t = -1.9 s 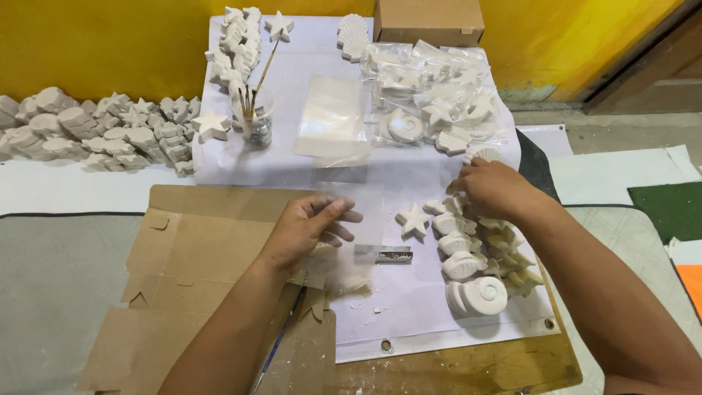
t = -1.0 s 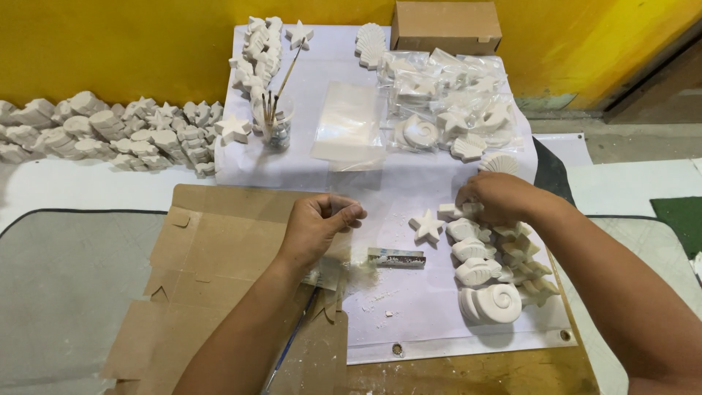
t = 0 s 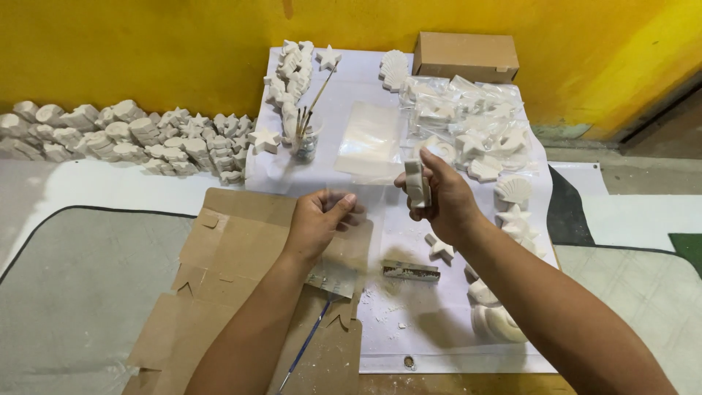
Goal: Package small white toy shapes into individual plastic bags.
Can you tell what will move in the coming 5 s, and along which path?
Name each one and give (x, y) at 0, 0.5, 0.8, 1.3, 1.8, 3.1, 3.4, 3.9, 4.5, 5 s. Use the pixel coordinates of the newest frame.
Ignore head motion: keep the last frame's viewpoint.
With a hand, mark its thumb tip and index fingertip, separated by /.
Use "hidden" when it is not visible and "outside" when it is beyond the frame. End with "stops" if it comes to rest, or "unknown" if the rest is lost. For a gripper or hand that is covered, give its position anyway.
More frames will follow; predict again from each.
clear plastic bag: (351, 225) (345, 221) (347, 223) (353, 222) (357, 222) (357, 224) (359, 224) (372, 228) (386, 236) (392, 237)
white plaster dolphin shape: (416, 183) (386, 181) (401, 180) (412, 188) (414, 152) (411, 184) (407, 193) (402, 193) (393, 210) (399, 204)
left hand: (355, 197)/(356, 199) (346, 192)/(347, 195) (351, 194)/(350, 200) (358, 194)/(358, 204) (362, 194)/(359, 200) (370, 196)/(364, 197) (371, 200)/(367, 197) (382, 203)/(381, 200) (380, 199)/(395, 213) (379, 197)/(398, 202)
right hand: (425, 151)/(398, 178) (377, 156)/(382, 181) (413, 149)/(395, 172) (442, 151)/(402, 186) (417, 163)/(425, 146) (409, 186)/(410, 169) (406, 198)/(407, 175) (407, 195)/(413, 163) (393, 197)/(395, 178) (400, 190)/(404, 172)

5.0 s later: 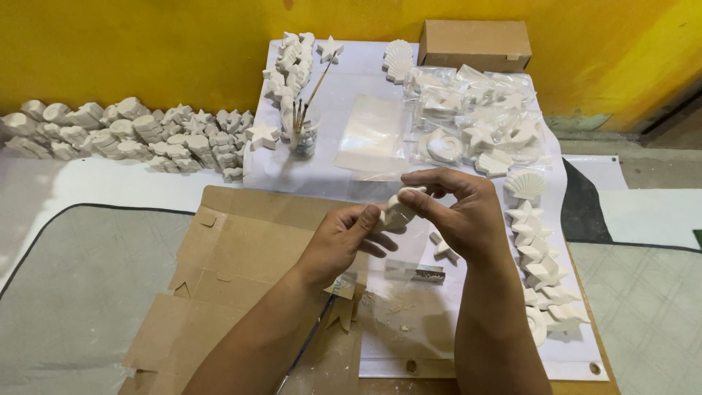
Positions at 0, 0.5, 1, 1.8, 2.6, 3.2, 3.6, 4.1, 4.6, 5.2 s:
clear plastic bag: (393, 244) (395, 251) (398, 247) (387, 241) (383, 234) (374, 224) (374, 224) (377, 226) (388, 241) (391, 240)
white plaster dolphin shape: (399, 210) (398, 217) (400, 212) (388, 211) (374, 201) (373, 201) (373, 201) (375, 200) (380, 202) (381, 202)
left hand: (378, 203)/(399, 206) (386, 215)/(405, 212) (394, 223)/(400, 209) (394, 222)/(385, 203) (384, 216)/(368, 187) (382, 218)/(365, 184) (381, 218)/(363, 184) (384, 221)/(365, 184) (388, 218)/(373, 185) (376, 210)/(370, 187)
right hand: (399, 195)/(404, 176) (397, 210)/(403, 184) (393, 195)/(405, 184) (391, 206)/(388, 183) (385, 217)/(382, 194) (399, 210)/(403, 210) (405, 213)/(396, 204) (406, 211)/(404, 211) (402, 208)/(409, 210) (404, 206)/(403, 195)

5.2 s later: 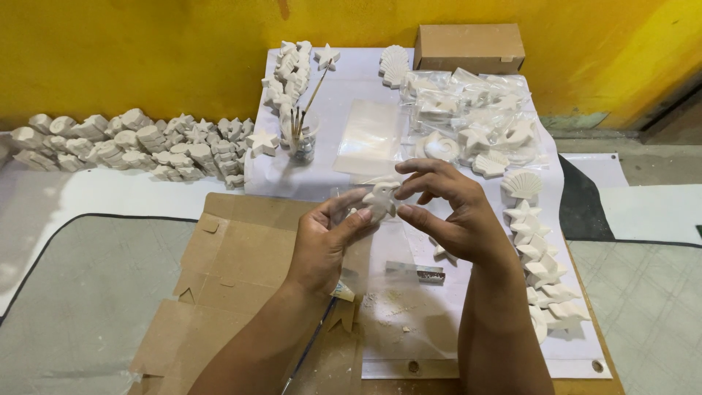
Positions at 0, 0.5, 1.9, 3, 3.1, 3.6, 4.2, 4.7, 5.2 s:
clear plastic bag: (386, 241) (384, 241) (371, 245) (382, 236) (380, 233) (382, 225) (390, 243) (391, 251) (400, 257)
white plaster dolphin shape: (376, 204) (381, 209) (378, 228) (384, 206) (384, 202) (386, 211) (394, 216) (394, 228) (402, 228)
left hand: (371, 212)/(365, 190) (390, 228)/(373, 191) (365, 204)/(380, 214) (379, 213)/(349, 185) (389, 220)/(382, 202) (381, 215)/(380, 205) (381, 212)/(396, 217) (375, 207)/(396, 211) (406, 252)/(402, 227)
right hand: (397, 208)/(396, 197) (402, 201)/(406, 205) (393, 201)/(401, 208) (394, 203)/(401, 194) (405, 192)/(414, 184) (397, 203)/(400, 193) (402, 196)/(399, 189) (398, 193)/(402, 199) (403, 188)/(409, 200)

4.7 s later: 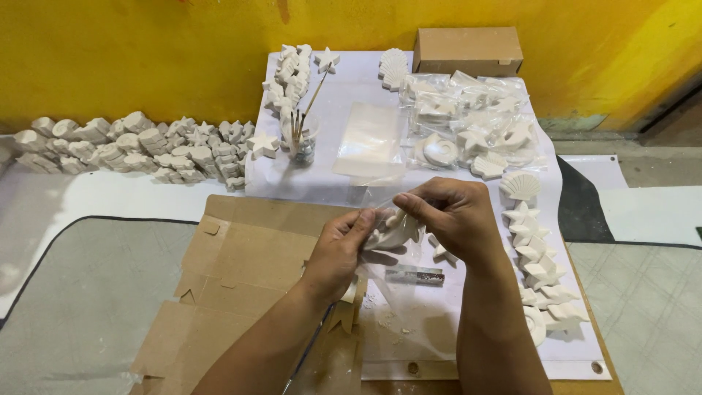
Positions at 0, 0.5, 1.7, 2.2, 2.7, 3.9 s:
clear plastic bag: (389, 252) (398, 258) (379, 235) (370, 241) (378, 243) (383, 248)
white plaster dolphin shape: (393, 229) (401, 229) (378, 207) (381, 219) (393, 228) (389, 237)
left hand: (374, 209)/(394, 213) (404, 253)/(400, 228) (377, 214)/(380, 205) (381, 227)/(382, 214) (384, 224)/(390, 223) (383, 215)/(385, 216)
right hand: (396, 195)/(400, 200) (401, 189)/(408, 201) (425, 182)/(421, 203) (405, 208)/(402, 210) (407, 199)/(405, 201) (399, 203)/(405, 200)

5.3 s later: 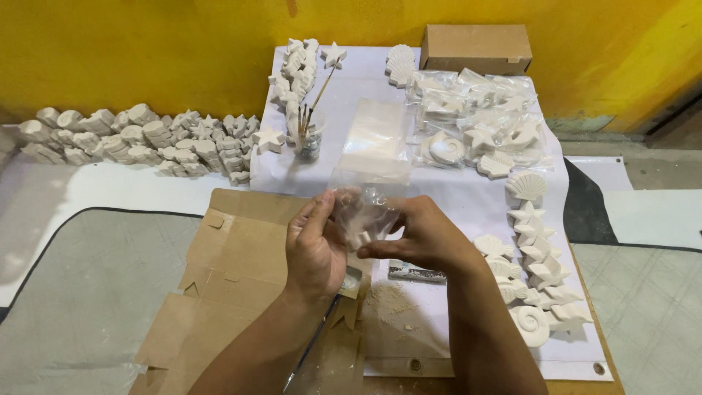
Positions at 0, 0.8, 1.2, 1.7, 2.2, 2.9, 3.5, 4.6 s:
clear plastic bag: (367, 208) (428, 160) (417, 173) (406, 179) (409, 174) (401, 184) (391, 183) (377, 156)
white plaster dolphin shape: (360, 230) (390, 196) (382, 192) (368, 200) (377, 206) (364, 214) (361, 218) (360, 204)
left hand: (326, 192)/(340, 199) (385, 220)/(384, 211) (379, 218)/(383, 205) (392, 225)/(386, 207) (380, 206)/(382, 198) (357, 199)/(360, 197) (370, 198)/(367, 201) (351, 188)/(342, 194)
right hand: (354, 258)/(369, 236) (403, 185)/(413, 177) (403, 179)/(403, 178) (391, 188)/(394, 177) (415, 165)/(418, 190) (430, 165)/(422, 177) (442, 160)/(443, 174) (384, 201)/(389, 194)

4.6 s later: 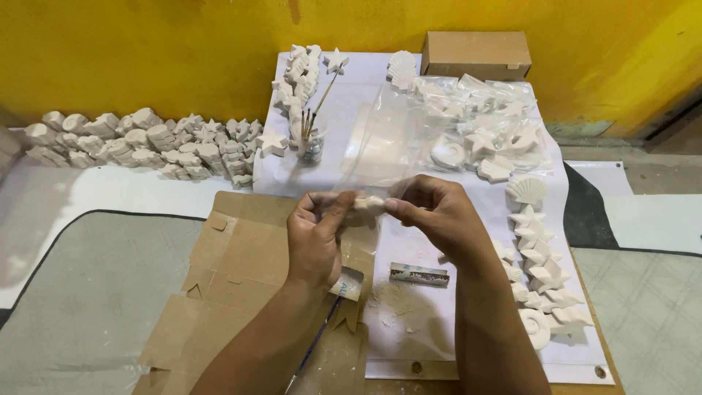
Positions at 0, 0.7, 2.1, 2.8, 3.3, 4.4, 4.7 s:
clear plastic bag: (378, 159) (366, 198) (305, 190) (363, 170) (370, 160) (366, 152) (368, 165)
white plaster dolphin shape: (362, 207) (374, 239) (351, 223) (378, 224) (379, 214) (369, 211) (371, 215)
left hand: (353, 191)/(344, 197) (359, 200)/(367, 211) (306, 180)/(317, 176) (308, 175)/(311, 156) (361, 194)/(370, 196) (342, 186)/(360, 188) (348, 187)/(361, 187)
right hand: (385, 204)/(391, 197) (378, 206)/(382, 212) (369, 240)/(370, 192) (388, 197)/(383, 199) (405, 179)/(404, 180) (395, 185)/(398, 179) (395, 187)/(419, 145)

